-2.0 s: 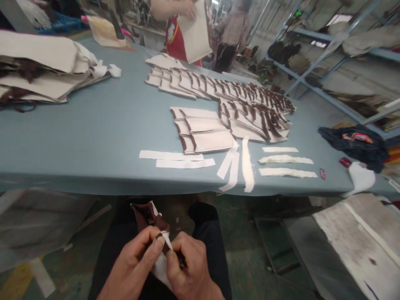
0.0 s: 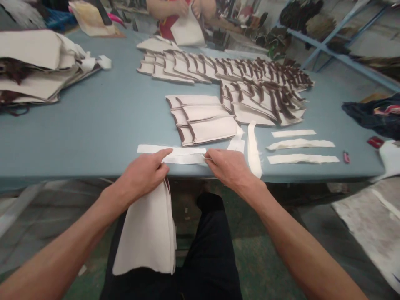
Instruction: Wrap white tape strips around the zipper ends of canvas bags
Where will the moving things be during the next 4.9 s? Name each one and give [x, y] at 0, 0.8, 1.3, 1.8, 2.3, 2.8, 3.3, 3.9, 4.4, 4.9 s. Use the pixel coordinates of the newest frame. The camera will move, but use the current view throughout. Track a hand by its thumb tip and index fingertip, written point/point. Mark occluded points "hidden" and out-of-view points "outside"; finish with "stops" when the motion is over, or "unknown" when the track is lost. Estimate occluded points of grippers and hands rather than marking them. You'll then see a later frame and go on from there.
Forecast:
cream canvas bag with brown lining: [149, 227] [151, 223] [157, 273] outside outside [157, 262] [150, 260] [139, 288] [138, 293] outside
white tape strip: [186, 159] [251, 138] [188, 206] [181, 258] [200, 256] [185, 244] [184, 241] [181, 264] outside outside
left hand: [162, 163]/[168, 150] [165, 161]/[168, 145] [160, 203]/[161, 207] [167, 299]/[168, 246] [209, 290]/[202, 281] [189, 267]/[186, 285] [188, 277]/outside [141, 291]/[131, 277] outside [134, 297]/[151, 289]
right hand: [209, 158]/[209, 161] [260, 140]/[260, 148] [219, 220]/[218, 228] [179, 265]/[192, 286] [207, 262]/[206, 260] [193, 252]/[185, 256] [177, 260]/[172, 270] [179, 266]/[176, 280] outside outside

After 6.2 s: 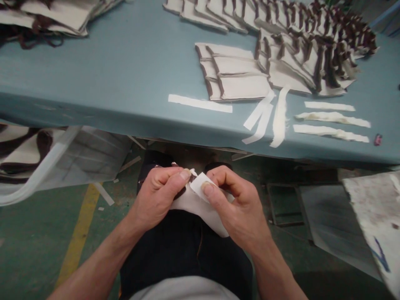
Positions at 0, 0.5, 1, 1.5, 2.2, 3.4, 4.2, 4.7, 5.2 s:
cream canvas bag with brown lining: [193, 204] [190, 202] [192, 204] [196, 207] [197, 197] [197, 225] [199, 221] [203, 224] [195, 226]
white tape strip: [202, 186] [199, 186] [201, 189] [204, 188] [202, 194] [218, 230] [216, 221] [221, 221] [214, 244]
left hand: [190, 171]/[180, 198] [189, 175]/[178, 199] [191, 178]/[186, 200] [189, 177]/[184, 199] [193, 187]/[198, 196] [197, 180]/[202, 200] [190, 172]/[213, 177] [194, 184]/[214, 178] [205, 185]/[190, 201]
right hand: [203, 184]/[210, 198] [199, 185]/[210, 197] [198, 184]/[210, 197] [200, 184]/[212, 195] [198, 182]/[207, 195] [201, 189]/[202, 165] [209, 176]/[221, 184] [214, 172]/[222, 186] [211, 193]/[221, 207]

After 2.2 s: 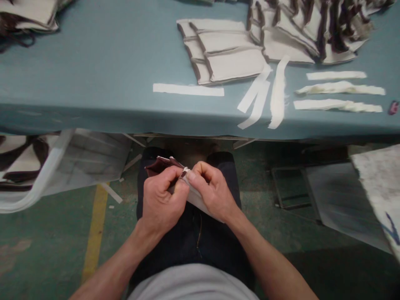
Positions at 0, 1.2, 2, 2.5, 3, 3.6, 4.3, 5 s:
cream canvas bag with brown lining: [188, 188] [166, 219] [175, 214] [176, 217] [171, 219] [165, 218] [198, 236] [183, 198]
white tape strip: [192, 185] [190, 222] [194, 212] [198, 212] [191, 236] [185, 238] [177, 267] [145, 222]
left hand: [182, 179]/[188, 187] [162, 170]/[172, 192] [167, 164]/[189, 166] [171, 175]/[187, 166] [181, 175]/[167, 194] [164, 173]/[156, 182] [197, 179]/[151, 200] [141, 135]/[136, 164]
right hand: [186, 173]/[198, 186] [170, 180]/[169, 154] [183, 165]/[201, 173] [180, 160]/[202, 175] [187, 183]/[199, 197] [179, 175]/[186, 190] [175, 200]/[207, 208] [207, 158]/[223, 165]

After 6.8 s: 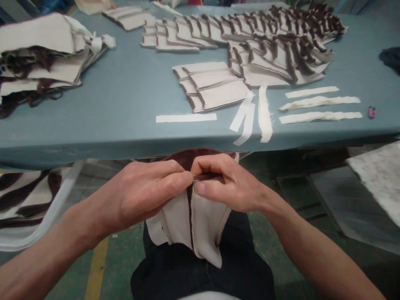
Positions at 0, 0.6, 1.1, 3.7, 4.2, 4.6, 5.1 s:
cream canvas bag with brown lining: [189, 215] [193, 218] [199, 226] hidden hidden hidden [245, 240]
left hand: [176, 184]/[184, 192] [174, 180]/[184, 183] [199, 188]/[185, 205] unknown
right hand: [195, 188]/[203, 189] [201, 188]/[202, 192] [207, 193]/[204, 200] unknown

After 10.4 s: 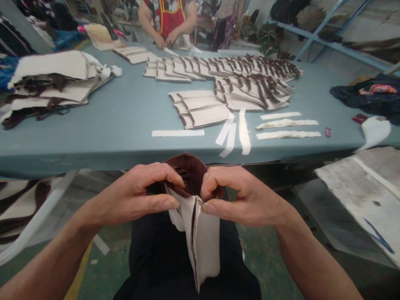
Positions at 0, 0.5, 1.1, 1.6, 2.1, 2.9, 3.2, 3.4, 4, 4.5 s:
cream canvas bag with brown lining: [195, 221] [194, 224] [188, 217] [192, 223] [196, 222] [192, 220] [189, 219] [184, 216] [203, 195] hidden
left hand: [179, 202]/[178, 198] [187, 200]/[183, 206] [183, 187]/[185, 200] [185, 197]/[176, 206] [187, 192]/[179, 198] [175, 197]/[191, 196] [173, 200]/[185, 194] [176, 184]/[170, 204] [184, 167]/[181, 182] unknown
right hand: [198, 207]/[211, 208] [183, 216]/[199, 199] [187, 189]/[197, 191] [185, 193]/[192, 197] [188, 201]/[203, 203] [188, 187]/[195, 198] [189, 196]/[195, 204] [189, 192]/[192, 200] [187, 164]/[189, 169] [182, 161]/[183, 159]

